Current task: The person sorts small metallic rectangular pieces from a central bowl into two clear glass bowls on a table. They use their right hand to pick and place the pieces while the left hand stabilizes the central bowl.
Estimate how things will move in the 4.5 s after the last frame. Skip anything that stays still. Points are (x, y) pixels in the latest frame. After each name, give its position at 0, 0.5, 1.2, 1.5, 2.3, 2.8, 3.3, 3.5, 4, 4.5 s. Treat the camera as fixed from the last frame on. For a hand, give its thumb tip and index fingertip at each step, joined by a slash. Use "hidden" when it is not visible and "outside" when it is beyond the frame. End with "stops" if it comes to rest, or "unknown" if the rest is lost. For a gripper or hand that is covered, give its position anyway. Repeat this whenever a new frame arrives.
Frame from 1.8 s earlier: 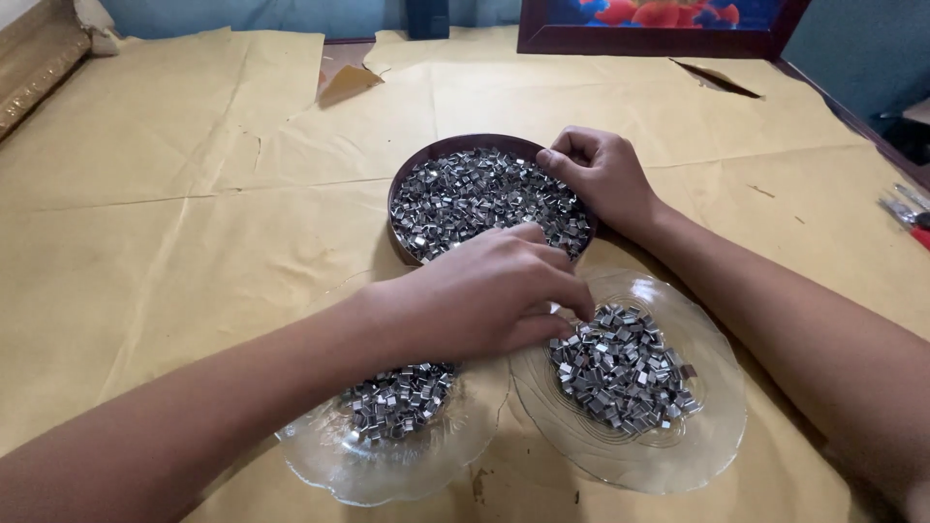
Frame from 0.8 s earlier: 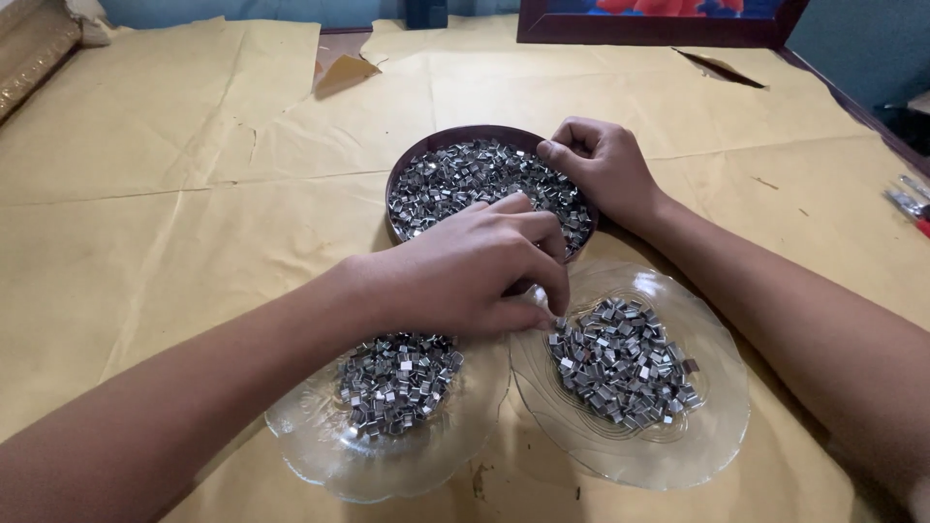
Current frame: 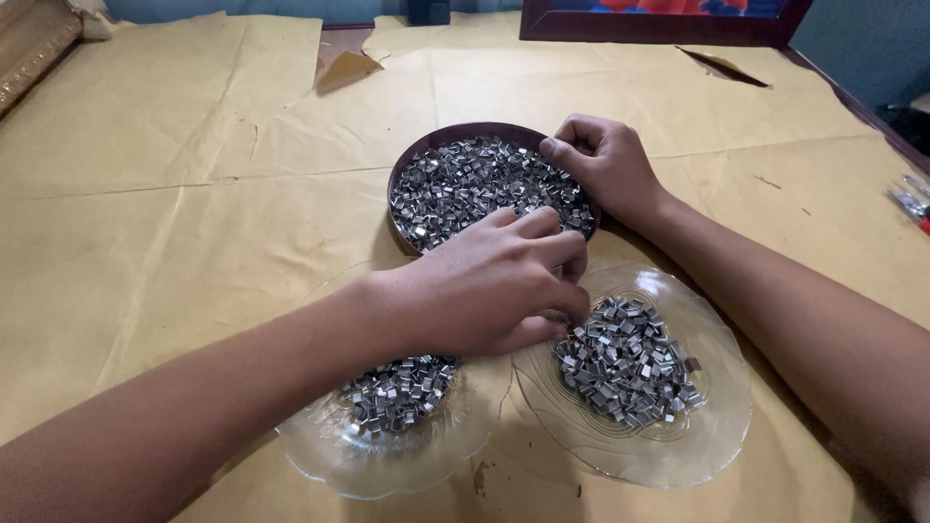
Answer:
small silver metal piece: (570, 330) (562, 336) (555, 338) (499, 324) hidden hidden hidden hidden hidden hidden
small silver metal piece: hidden hidden hidden hidden (479, 237) (504, 223) (506, 247) (464, 291) hidden hidden
left hand: (560, 334)/(573, 327) (554, 336)/(552, 332) (545, 336)/(557, 334) (490, 323)/(483, 328) (475, 233)/(482, 226) (495, 236)/(504, 202) (502, 260)/(515, 240) (457, 302)/(478, 292) (473, 250)/(478, 246) (489, 229)/(496, 211)

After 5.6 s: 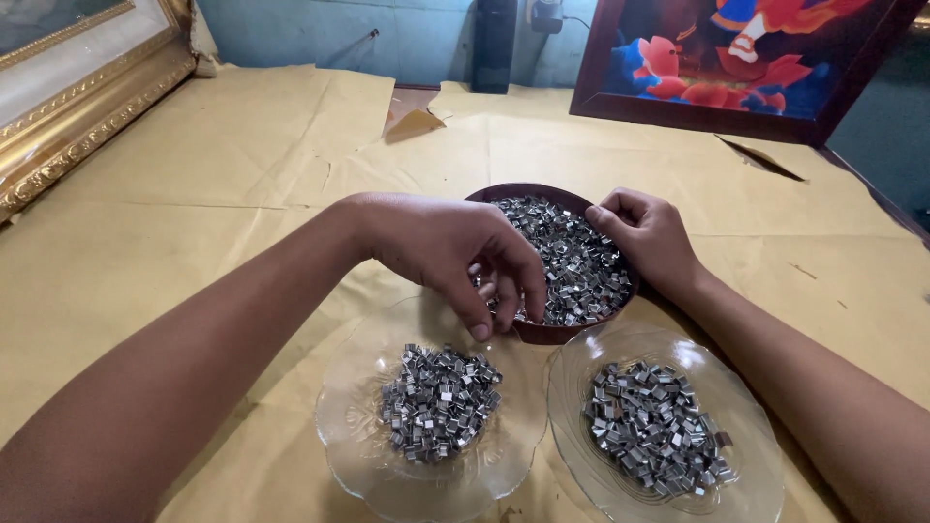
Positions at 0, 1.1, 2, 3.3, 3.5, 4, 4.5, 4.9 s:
small silver metal piece: hidden hidden hidden hidden hidden (521, 307) (552, 282) (540, 289)
left hand: (486, 347)/(543, 322) (530, 294)/(537, 296) (530, 301)/(533, 296) (483, 338)/(527, 331) (485, 338)/(533, 328) (521, 307)/(526, 304) (550, 291)/(555, 279) (532, 297)/(558, 269)

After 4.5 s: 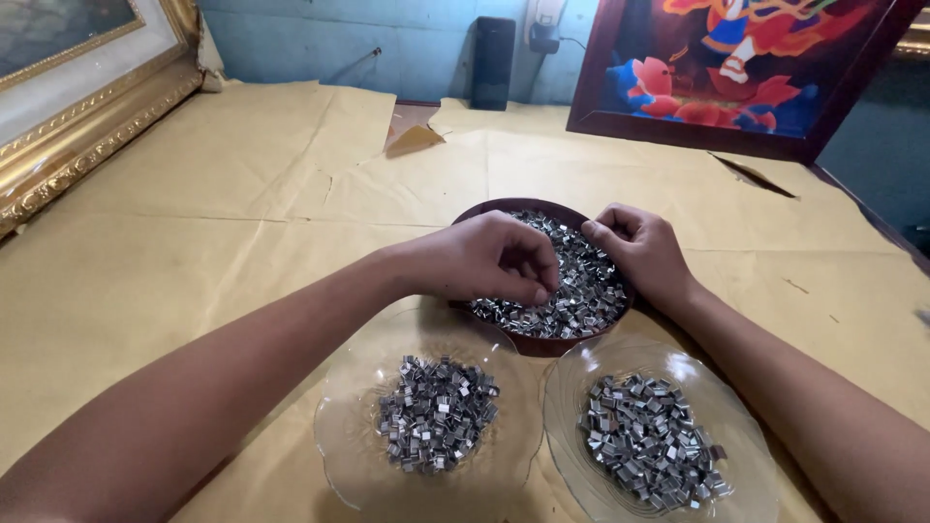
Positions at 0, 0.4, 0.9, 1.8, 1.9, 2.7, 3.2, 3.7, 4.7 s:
small silver metal piece: (549, 298) (538, 304) (534, 306) (529, 330) (572, 330) hidden hidden hidden hidden
left hand: (547, 306)/(552, 294) (530, 312)/(556, 284) (523, 307)/(552, 283) (519, 332)/(539, 320) (565, 336)/(579, 320) (555, 309)/(564, 302) (531, 324)/(535, 316) (544, 299)/(550, 292) (509, 359)/(526, 362)

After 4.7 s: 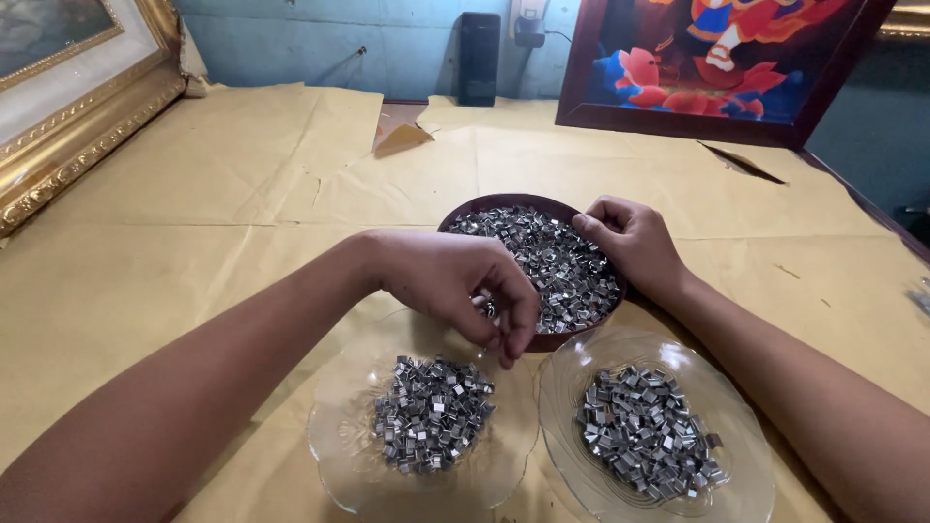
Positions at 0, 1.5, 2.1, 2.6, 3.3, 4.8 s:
left hand: (502, 358)/(519, 360) (530, 305)/(533, 302) (511, 334)/(542, 317) (520, 319)/(535, 320) (523, 313)/(529, 306) (518, 318)/(522, 317)

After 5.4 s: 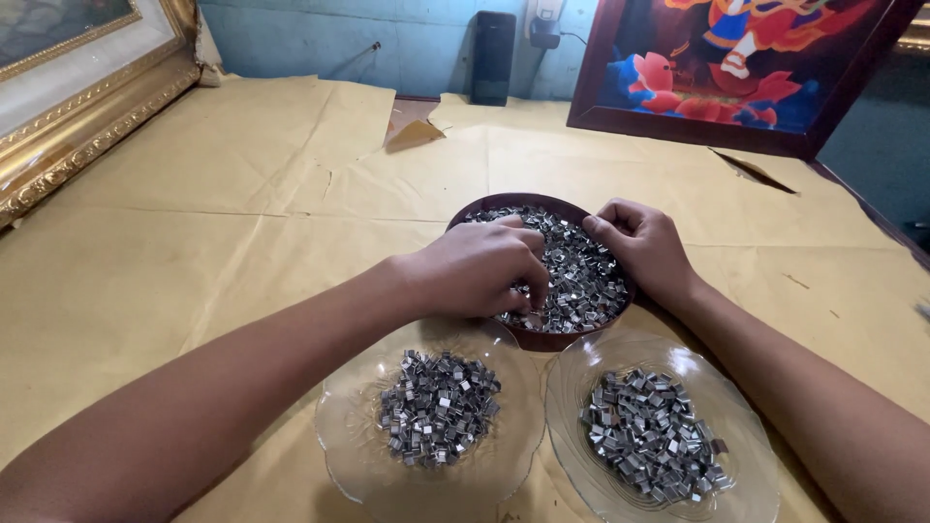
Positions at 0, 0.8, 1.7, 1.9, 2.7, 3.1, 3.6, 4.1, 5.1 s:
left hand: (528, 309)/(530, 305) (529, 299)/(534, 291) (501, 322)/(526, 314) (522, 305)/(526, 307) (523, 301)/(530, 297) (507, 292)/(523, 301) (519, 291)/(519, 296) (521, 292)/(520, 288) (516, 298)/(525, 290)

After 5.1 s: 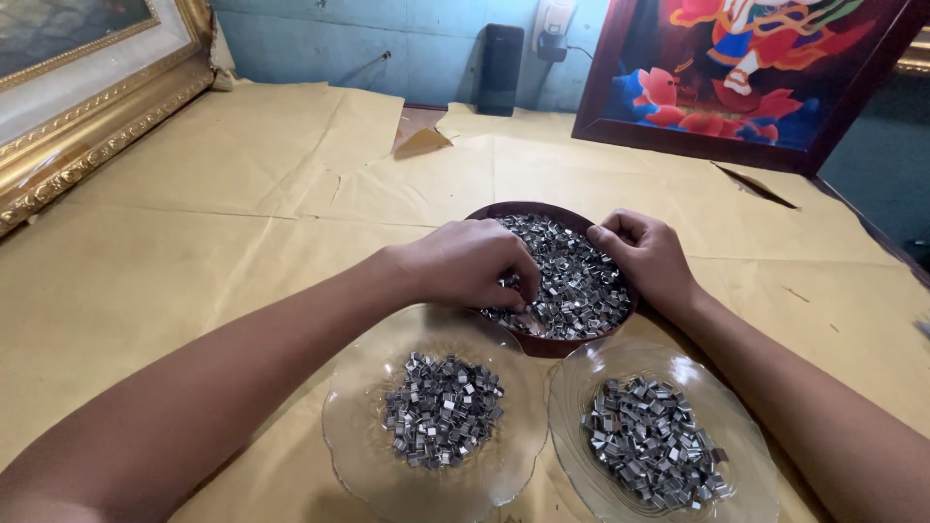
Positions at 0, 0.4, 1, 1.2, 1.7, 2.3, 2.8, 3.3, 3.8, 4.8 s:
small silver metal piece: hidden hidden hidden hidden hidden (541, 294) (545, 302) (547, 263) (541, 250) (544, 275)
left hand: (522, 307)/(531, 299) (528, 315)/(539, 318) (527, 339)/(537, 345) (528, 302)/(540, 305) (522, 309)/(530, 308) (540, 303)/(534, 299) (549, 293)/(544, 295) (542, 271)/(538, 264) (539, 248)/(543, 246) (542, 274)/(550, 264)
right hand: (589, 233)/(597, 243) (589, 233)/(595, 243) (590, 232)/(596, 242) (589, 234)/(596, 244) (590, 233)/(595, 243) (589, 233)/(595, 244) (589, 232)/(595, 241) (551, 271)/(554, 270) (561, 287)/(563, 283) (566, 298)/(566, 298)

